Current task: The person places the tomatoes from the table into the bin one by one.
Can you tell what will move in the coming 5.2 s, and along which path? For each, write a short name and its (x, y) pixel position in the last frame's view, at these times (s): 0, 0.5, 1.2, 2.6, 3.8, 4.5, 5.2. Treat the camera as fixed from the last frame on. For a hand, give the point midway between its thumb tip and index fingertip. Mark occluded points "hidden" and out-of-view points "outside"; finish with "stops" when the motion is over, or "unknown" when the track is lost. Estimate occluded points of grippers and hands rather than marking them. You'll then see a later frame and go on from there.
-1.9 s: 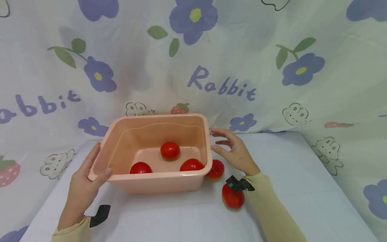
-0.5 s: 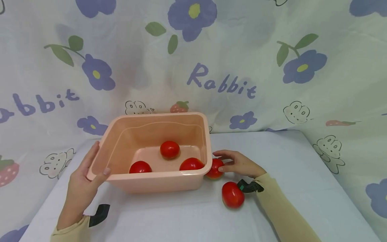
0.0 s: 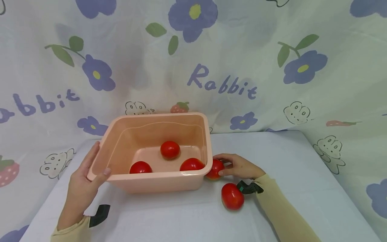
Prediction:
red tomato: (215, 169) (216, 165) (220, 153) (224, 133) (197, 124) (191, 125) (186, 148)
right hand: (208, 168) (208, 164) (214, 151) (223, 132) (192, 124) (184, 124) (204, 133)

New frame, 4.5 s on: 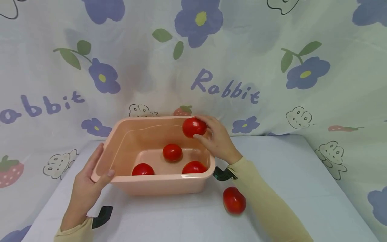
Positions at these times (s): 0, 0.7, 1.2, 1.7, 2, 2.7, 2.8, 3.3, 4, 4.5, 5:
red tomato: (194, 128) (189, 151) stops
red tomato: (234, 200) (234, 200) (234, 200) (234, 200) (234, 200) (234, 200) (234, 200) (234, 198) (234, 187) (233, 179) (234, 167)
right hand: (188, 127) (207, 136) (214, 154) (220, 174) (223, 184) (225, 197) (225, 199) (224, 202) (225, 189) (225, 180) (227, 167)

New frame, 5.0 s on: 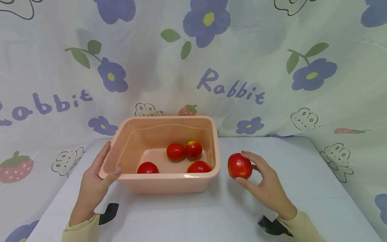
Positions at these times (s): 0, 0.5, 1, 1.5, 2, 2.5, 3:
red tomato: (239, 167) (239, 155) (233, 145) (225, 137) (216, 132) (207, 132) (203, 133)
right hand: (232, 167) (233, 155) (227, 145) (217, 137) (207, 132) (197, 132) (193, 133)

